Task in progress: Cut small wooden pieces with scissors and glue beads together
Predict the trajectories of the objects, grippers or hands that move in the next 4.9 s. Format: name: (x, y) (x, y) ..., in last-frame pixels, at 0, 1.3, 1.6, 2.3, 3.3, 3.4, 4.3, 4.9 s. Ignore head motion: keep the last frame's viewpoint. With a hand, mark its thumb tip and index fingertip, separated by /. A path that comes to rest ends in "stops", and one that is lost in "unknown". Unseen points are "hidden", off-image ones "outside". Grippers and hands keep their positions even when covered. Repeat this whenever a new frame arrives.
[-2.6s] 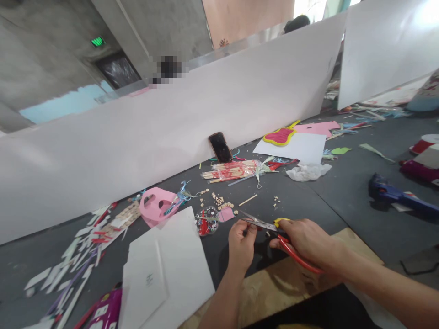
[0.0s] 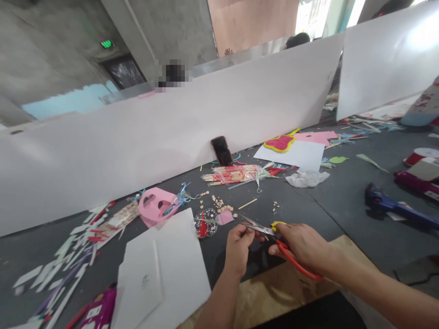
red and yellow handled scissors: (276, 237) (289, 229) (284, 237) (273, 252) (283, 239) (283, 239) (283, 242) (283, 245)
small wooden stick piece: (248, 229) (261, 223) (257, 229) (236, 246) (252, 233) (252, 233) (250, 236) (251, 236)
left hand: (255, 225)/(260, 235) (263, 219)/(268, 221) (258, 226)/(262, 231) (243, 244)/(248, 253) (256, 231)/(263, 237) (256, 230)/(264, 239) (256, 232)/(261, 237) (257, 231)/(263, 241)
right hand: (269, 244)/(279, 240) (284, 245)/(291, 231) (275, 246)/(285, 240) (265, 268)/(273, 259) (279, 250)/(283, 241) (280, 250)/(284, 241) (281, 256)/(285, 246) (279, 251)/(284, 248)

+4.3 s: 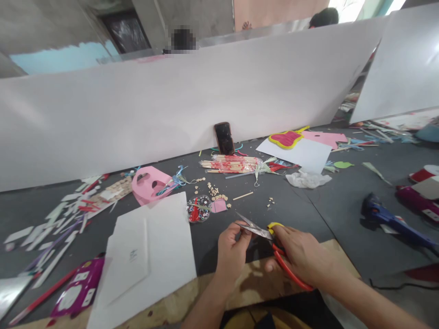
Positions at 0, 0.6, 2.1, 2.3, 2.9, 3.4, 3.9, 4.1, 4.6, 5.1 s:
red and yellow handled scissors: (273, 239) (272, 241) (310, 202) stops
small wooden stick piece: hidden hidden (258, 232) (258, 232) (258, 232) (258, 232) (258, 232) (258, 232) (264, 224) (256, 218)
left hand: (250, 227)/(254, 233) (250, 226)/(255, 237) (247, 204)/(252, 201) (218, 190)/(221, 189) (207, 172)/(206, 176) (264, 200)/(266, 201) (254, 218)/(258, 218) (253, 229)/(257, 229) (261, 224)/(262, 226) (255, 220)/(259, 214)
right hand: (269, 252)/(275, 244) (268, 247)/(273, 244) (315, 207)/(312, 204) (317, 222)/(304, 208) (299, 228)/(289, 222) (299, 229)/(288, 226) (304, 229)/(292, 223) (296, 230)/(286, 227) (285, 228)/(275, 224) (278, 212)/(276, 213)

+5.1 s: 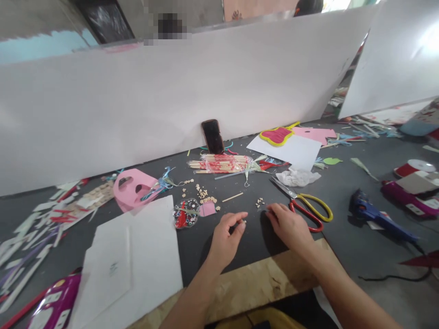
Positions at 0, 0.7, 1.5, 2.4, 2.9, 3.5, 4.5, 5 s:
red and yellow handled scissors: (297, 198) (297, 198) (297, 198) (310, 223) (310, 224) (313, 230) (313, 232) (287, 232)
small wooden stick piece: (244, 221) (241, 220) (245, 220) (259, 201) (252, 204) hidden (252, 204) (249, 206)
left hand: (243, 223)/(248, 216) (240, 218)/(241, 217) (245, 222)/(247, 216) (257, 199)/(258, 201) (245, 201)/(248, 203) (258, 205)/(256, 209) (250, 203)/(252, 207) (251, 209)/(245, 207)
right hand: (267, 213)/(266, 213) (305, 220)/(313, 235) (301, 207)/(299, 201) (320, 223)/(307, 213) (305, 230)/(299, 211) (309, 236)/(302, 221) (309, 237)/(302, 223) (285, 246)/(280, 217)

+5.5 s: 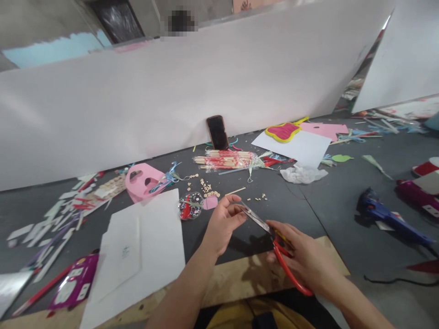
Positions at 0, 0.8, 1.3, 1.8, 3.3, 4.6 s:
red and yellow handled scissors: (275, 236) (287, 230) (290, 215) (301, 212) (298, 214) (289, 217)
left hand: (249, 213)/(240, 200) (241, 212)/(241, 205) (244, 206)/(246, 202) (262, 198)/(263, 194) (240, 202)/(241, 204) (248, 208)/(245, 207)
right hand: (269, 251)/(264, 225) (279, 236)/(276, 220) (280, 227)/(286, 209) (293, 217)/(300, 203) (292, 219)/(298, 204) (282, 224)/(287, 207)

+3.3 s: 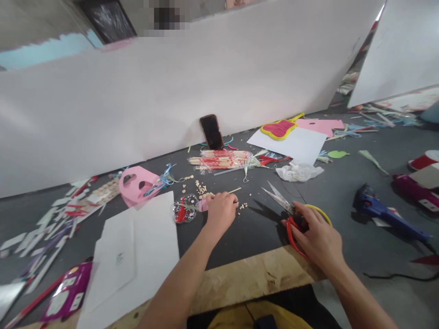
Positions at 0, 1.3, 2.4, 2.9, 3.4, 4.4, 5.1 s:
red and yellow handled scissors: (294, 213) (284, 216) (282, 224) (250, 236) (245, 236) (243, 237) (244, 233)
small wooden stick piece: hidden (243, 207) (219, 212) (217, 214) (213, 214) (215, 215) (215, 217)
left hand: (236, 203)/(237, 204) (244, 209)/(241, 207) (218, 212)/(220, 211) (220, 217)/(216, 207) (222, 219)/(217, 206) (217, 215)/(220, 219) (221, 218)/(223, 221)
right hand: (288, 219)/(294, 203) (277, 224)/(282, 207) (272, 231)/(274, 209) (249, 248)/(245, 225) (244, 249)/(241, 225) (238, 247)/(235, 226) (241, 252)/(242, 221)

